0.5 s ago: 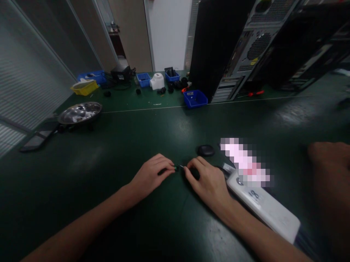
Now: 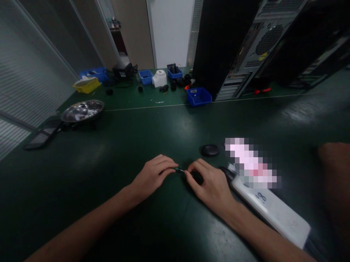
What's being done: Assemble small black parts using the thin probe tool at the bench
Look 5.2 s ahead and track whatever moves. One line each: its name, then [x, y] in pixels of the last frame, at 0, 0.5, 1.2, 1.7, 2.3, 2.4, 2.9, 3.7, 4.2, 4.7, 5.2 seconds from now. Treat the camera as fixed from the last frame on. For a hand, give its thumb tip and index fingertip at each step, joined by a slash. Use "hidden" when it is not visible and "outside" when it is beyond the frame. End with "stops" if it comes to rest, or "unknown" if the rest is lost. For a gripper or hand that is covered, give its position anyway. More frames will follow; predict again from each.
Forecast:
small black part with green circuit board: [174, 169] [176, 174] [176, 171] [177, 170] [53, 156] [52, 156] [48, 159] [171, 170] [172, 170] [173, 171] [176, 173]
left hand: [174, 170]/[179, 167] [174, 176]/[183, 174] [173, 175]/[184, 165] [178, 174]/[185, 168] [53, 158]/[52, 155] [52, 159]/[52, 156] [47, 160]/[50, 158] [171, 174]/[173, 174] [173, 173]/[178, 168] [173, 172]/[179, 169] [175, 175]/[183, 170]

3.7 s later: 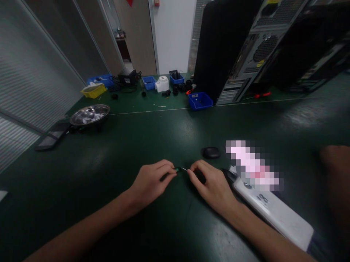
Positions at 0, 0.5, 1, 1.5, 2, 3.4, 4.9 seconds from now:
left hand: [173, 175]/[176, 175] [176, 174]/[180, 169] [175, 173]/[181, 170] [177, 176]/[185, 171] [176, 178]/[184, 172] [169, 179]/[180, 171] unknown

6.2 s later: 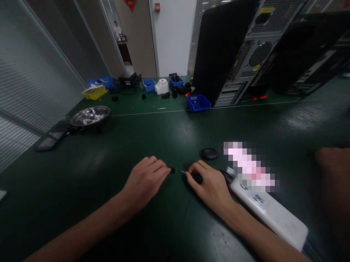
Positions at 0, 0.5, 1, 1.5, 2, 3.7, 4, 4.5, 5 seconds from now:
small black part with green circuit board: [171, 170] [171, 173] [173, 175] [176, 175] [172, 178] [54, 160] stops
left hand: [164, 172]/[168, 171] [174, 175]/[179, 170] [174, 176]/[180, 173] [175, 178]/[183, 171] [175, 178]/[184, 166] [57, 162]/[53, 159] [54, 162]/[54, 159] [53, 162]/[52, 160] [60, 160]/[52, 162]

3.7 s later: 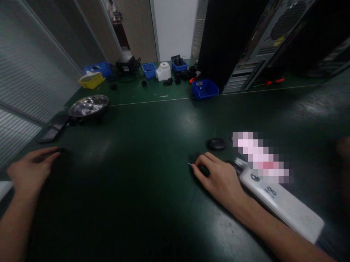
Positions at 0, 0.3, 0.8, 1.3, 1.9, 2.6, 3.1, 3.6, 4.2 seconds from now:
small black part with green circuit board: [57, 151] [57, 151] [59, 152] [58, 152] [179, 160] [181, 164] [182, 167] [183, 170] [177, 164]
left hand: [60, 153]/[56, 150] [57, 153]/[57, 150] [55, 153]/[55, 151] [62, 151]/[55, 153] [182, 164]/[183, 164] [180, 166]/[187, 165] [181, 169]/[188, 166] [184, 173]/[191, 171] [179, 171]/[193, 159]

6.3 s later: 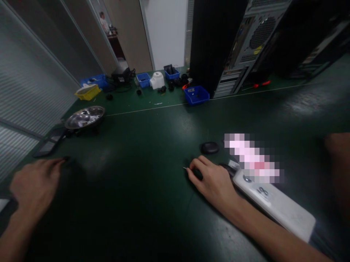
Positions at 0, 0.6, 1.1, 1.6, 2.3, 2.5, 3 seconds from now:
thin probe tool with black handle: [196, 172] [196, 172] [194, 176] [193, 179] [196, 174] stops
small black part with green circuit board: [65, 159] [174, 168] [176, 172] [177, 176] [175, 172] [175, 172] [171, 169]
left hand: [67, 163]/[65, 161] [173, 173]/[177, 172] [172, 174]/[178, 170] [174, 179]/[182, 176] [175, 176]/[184, 165] stops
right hand: [190, 169]/[191, 172] [189, 169]/[191, 172] [186, 173]/[188, 176] [185, 178]/[185, 180] [188, 170]/[188, 173] stops

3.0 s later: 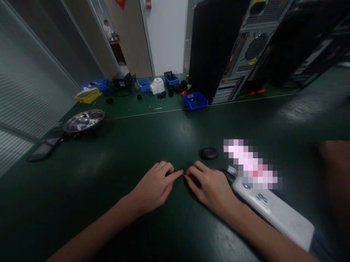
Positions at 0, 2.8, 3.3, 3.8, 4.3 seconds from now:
thin probe tool with black handle: [195, 180] [195, 182] [195, 185] [193, 186] [193, 187]
small black part with green circuit board: [171, 175] hidden [172, 179] [172, 182] [176, 185]
right hand: [188, 177]/[188, 178] [189, 179]/[190, 182] [186, 179]/[190, 183] [185, 182]/[187, 186] [184, 184]/[184, 187]

